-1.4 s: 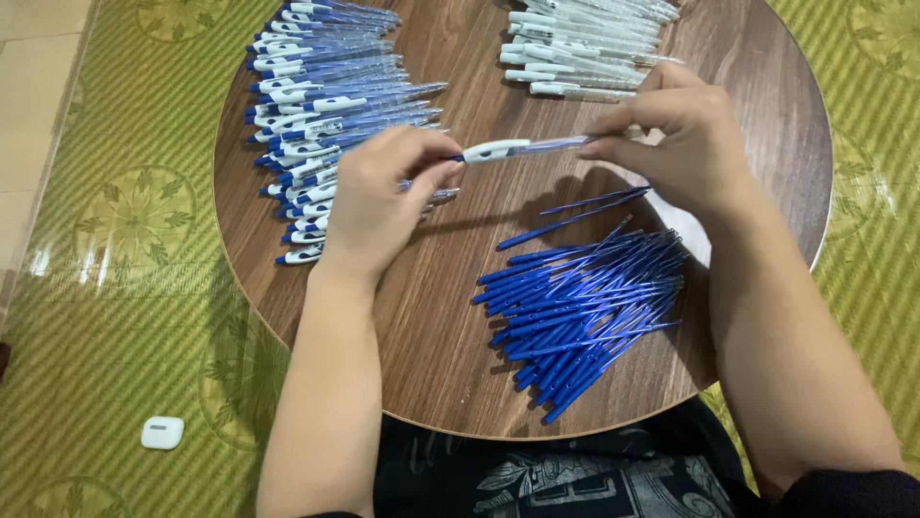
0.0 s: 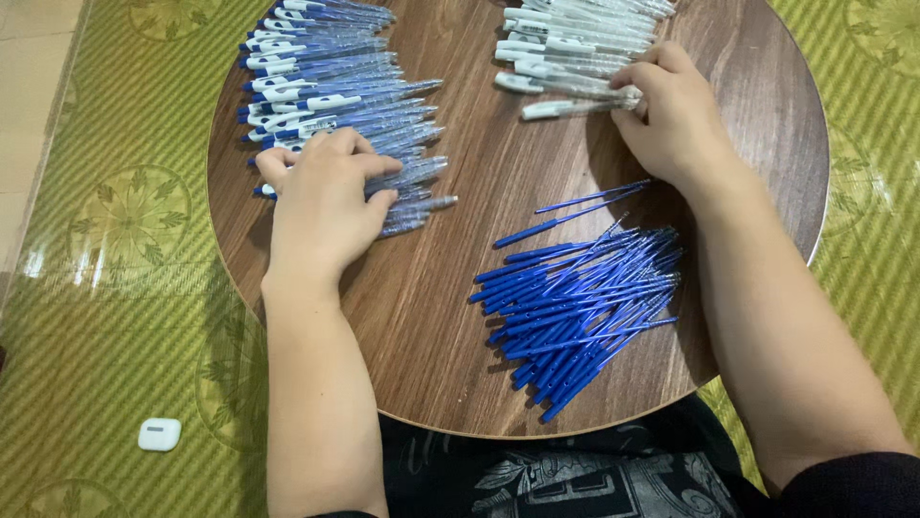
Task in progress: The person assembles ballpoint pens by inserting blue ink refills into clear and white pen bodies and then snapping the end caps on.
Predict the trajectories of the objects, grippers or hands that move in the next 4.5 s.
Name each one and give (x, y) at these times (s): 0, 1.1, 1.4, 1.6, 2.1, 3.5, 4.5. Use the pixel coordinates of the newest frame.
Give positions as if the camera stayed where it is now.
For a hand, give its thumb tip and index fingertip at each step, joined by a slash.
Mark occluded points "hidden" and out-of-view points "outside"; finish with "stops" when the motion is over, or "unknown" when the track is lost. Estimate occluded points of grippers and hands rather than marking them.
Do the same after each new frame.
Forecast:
clear and white pen body: (586, 105) (687, 77) (675, 83) (663, 89) (660, 90) (545, 142) (531, 147)
blue ink refill: (565, 219) (566, 179) (519, 141) (519, 138) (519, 135) (537, 144) (522, 148)
left hand: (393, 189)/(402, 174) (478, 192)/(478, 199) (448, 165)/(442, 165) (445, 164)/(439, 163) (442, 163)/(438, 163) (468, 130)/(464, 184) (450, 136)/(442, 180)
right hand: (619, 108)/(610, 88) (675, 74)/(690, 75) (677, 91)/(688, 74) (668, 97)/(679, 77) (671, 95)/(678, 76) (575, 120)/(579, 144) (529, 149)/(551, 141)

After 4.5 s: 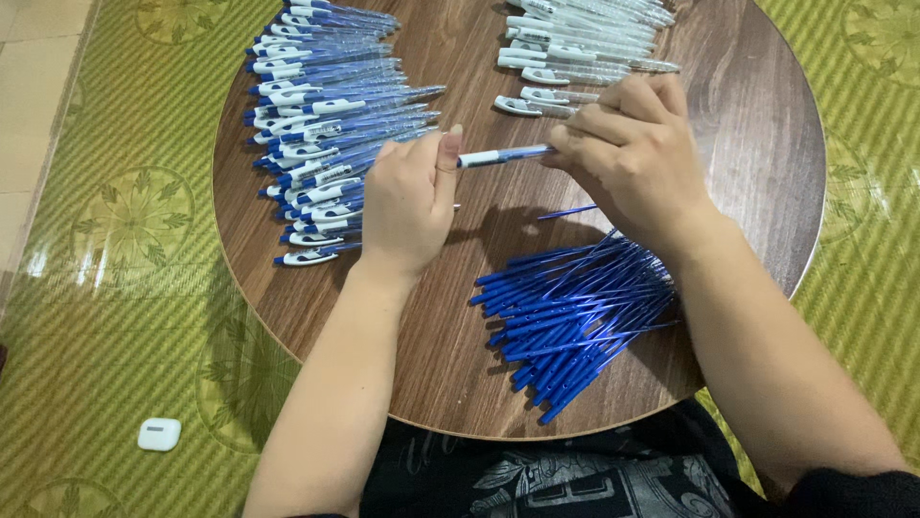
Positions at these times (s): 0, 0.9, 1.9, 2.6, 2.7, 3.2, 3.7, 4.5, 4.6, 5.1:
clear and white pen body: (535, 150) (534, 164) (530, 175) (526, 180) (526, 179) (523, 176) (345, 76) (318, 81) (320, 78) (310, 83)
blue ink refill: (526, 151) (526, 162) (524, 173) (522, 180) (522, 178) (519, 176) (342, 78) hidden hidden hidden
pile of empty pen bodies: (585, 55) (585, 55) (585, 55) (585, 55) (585, 55) (585, 55) (585, 55) (592, 38) (589, 44) (573, 73)
left hand: (455, 139)/(446, 182) (456, 136)/(458, 147) (449, 125)/(454, 168) (446, 123)/(441, 200) (450, 125)/(442, 201) (497, 145)/(483, 144) (344, 82)/(326, 81) (307, 72)/(306, 80) (307, 65)/(306, 72) (447, 77)/(451, 72)
right hand: (533, 152)/(554, 145) (547, 147)/(574, 200) (551, 155)/(545, 215) (538, 167)/(549, 212) (537, 166)/(558, 207) (533, 166)/(549, 200) (584, 103)/(574, 94) (549, 80)/(563, 12) (551, 90)/(559, 22) (556, 156)/(537, 97)

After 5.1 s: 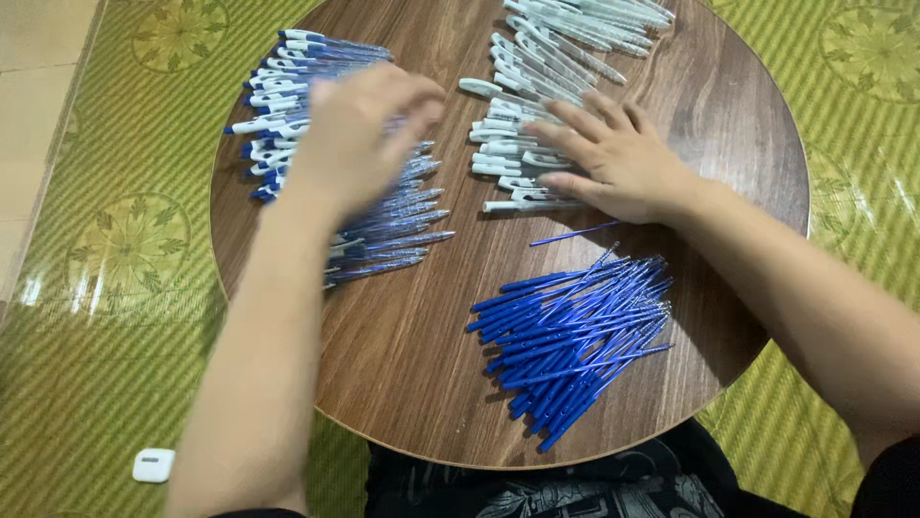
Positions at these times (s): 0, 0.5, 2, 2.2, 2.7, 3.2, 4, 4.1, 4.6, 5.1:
clear and white pen body: (549, 206) (551, 210) (746, 174) (744, 203) (688, 218) (597, 241) (386, 192) (362, 206) hidden hidden
blue ink refill: hidden hidden (576, 237) (574, 234) (578, 235) (577, 239) (386, 192) (360, 206) hidden hidden
clear and white pen body: hidden hidden (579, 187) (579, 187) (579, 187) (579, 187) (579, 187) (574, 184) (607, 147) (630, 155)
left hand: (437, 110)/(440, 104) (523, 280)/(513, 264) (496, 255)/(486, 253) (494, 253)/(490, 246) (501, 254)/(497, 252) (520, 228)/(518, 238) (368, 195)/(357, 181) (337, 204)/(326, 198) (421, 237)/(421, 234) (516, 306)/(486, 295)
right hand: (544, 181)/(525, 124) (569, 231)/(562, 221) (742, 179)/(745, 153) (737, 205)/(740, 186) (674, 222)/(679, 208) (579, 251)/(581, 232) (548, 186)/(541, 165) (564, 196)/(567, 178) (601, 172)/(600, 146) (616, 157)/(615, 141)

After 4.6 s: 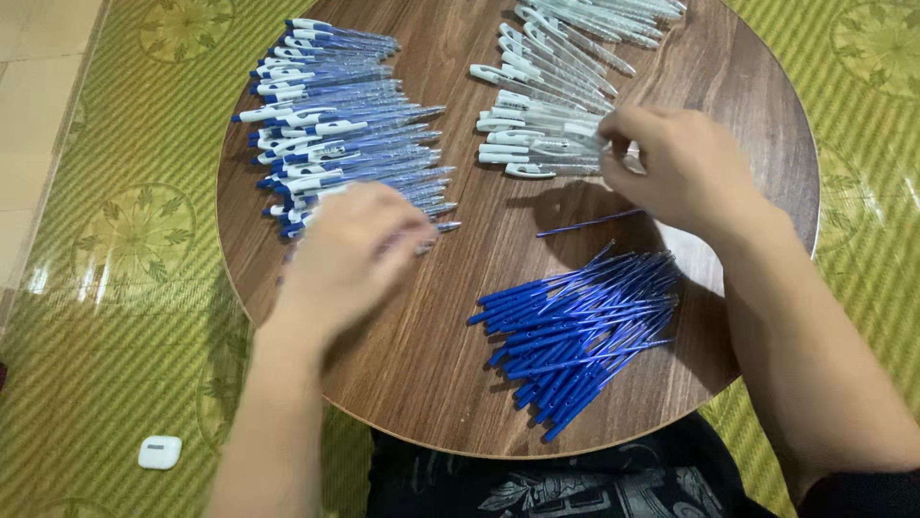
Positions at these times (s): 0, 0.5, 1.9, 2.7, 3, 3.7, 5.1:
clear and white pen body: (615, 141) (639, 149) (688, 189) (643, 220) (623, 230) (460, 205) hidden
blue ink refill: hidden (564, 275) (542, 224) (562, 232) (603, 230) (453, 205) hidden
left hand: (427, 230)/(426, 227) (521, 300)/(490, 290) (477, 249)/(458, 247) (499, 247)/(491, 240) (518, 241)/(537, 223) (364, 212)/(374, 204) (484, 279)/(487, 269)
right hand: (608, 167)/(608, 140) (624, 152)/(623, 135) (683, 199)/(671, 188) (634, 229)/(616, 212) (614, 243)/(596, 216) (608, 241)/(597, 198) (597, 193)/(606, 180)

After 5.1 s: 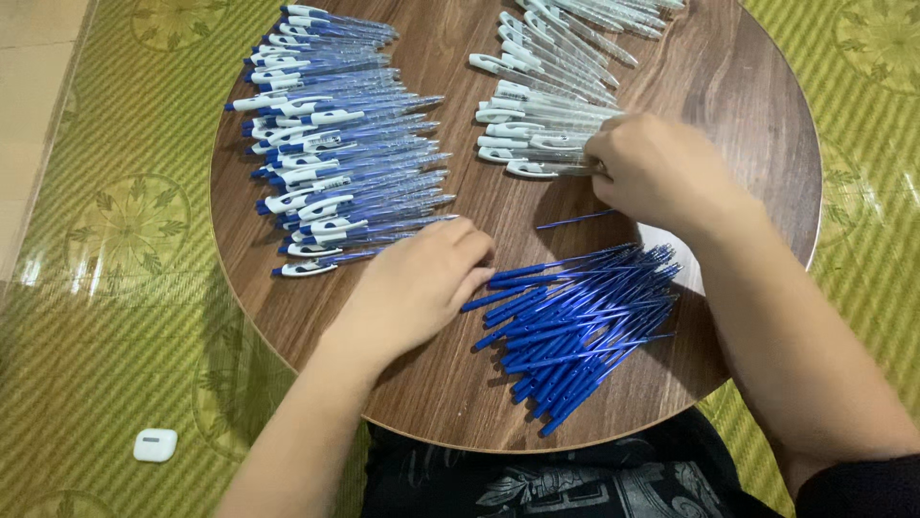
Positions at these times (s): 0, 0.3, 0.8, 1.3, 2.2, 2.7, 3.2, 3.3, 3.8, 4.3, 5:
clear and white pen body: (575, 170) (585, 181) (679, 203) (694, 218) stops
pile of blue ink refills: (572, 327) (570, 325) (572, 320) (573, 320) (571, 317) (572, 318) (571, 313) (570, 313) (564, 304) (563, 296) (554, 294)
left hand: (483, 272)/(485, 262) (508, 285)/(483, 276) (489, 304)/(494, 286) (469, 325)/(507, 278) (507, 337)/(519, 305) (509, 321)/(544, 302) (592, 386)/(614, 315) (588, 377)/(606, 303) (574, 349)/(580, 271) (627, 348)/(623, 267) (623, 378)/(627, 284)
right hand: (596, 185)/(606, 172) (619, 193)/(625, 192) (696, 213)/(695, 210) (708, 230)/(707, 227) (706, 235)/(703, 229) (705, 237)/(702, 231) (702, 237)/(704, 233) (706, 239)/(702, 232) (705, 238)/(704, 230) stops

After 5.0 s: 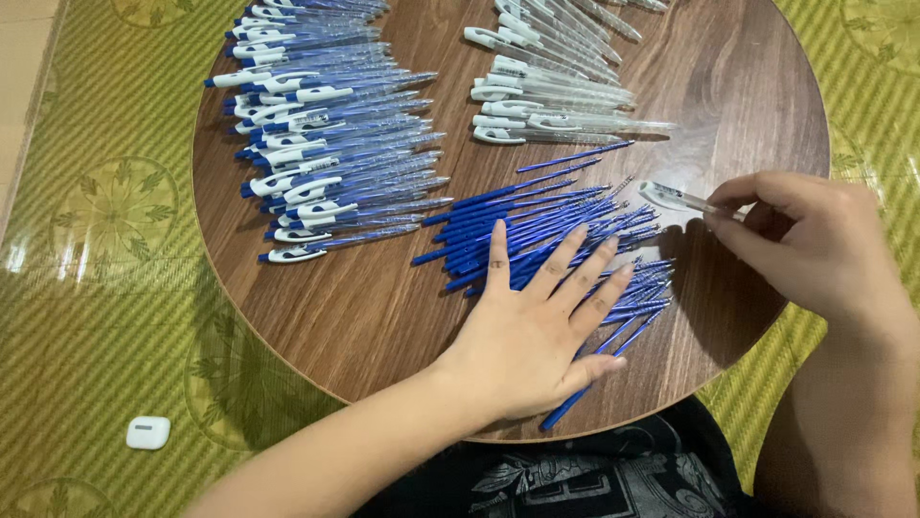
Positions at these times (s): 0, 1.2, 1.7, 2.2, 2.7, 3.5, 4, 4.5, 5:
clear and white pen body: (704, 206) (708, 202) (753, 168) (697, 162) (693, 151) (675, 176) (714, 129) (680, 186) (681, 192)
left hand: (625, 367)/(631, 271) (454, 278)/(457, 269) (502, 294)/(477, 286) (485, 278)/(470, 283) (471, 273)/(461, 278) stops
right hand: (717, 221)/(717, 214) (718, 221)/(718, 215) (753, 183)/(763, 162) (647, 164)/(636, 148) (637, 155)/(629, 156) (622, 169)/(620, 163) (697, 113)/(700, 105) (620, 214)/(628, 186) (634, 208)/(638, 192)

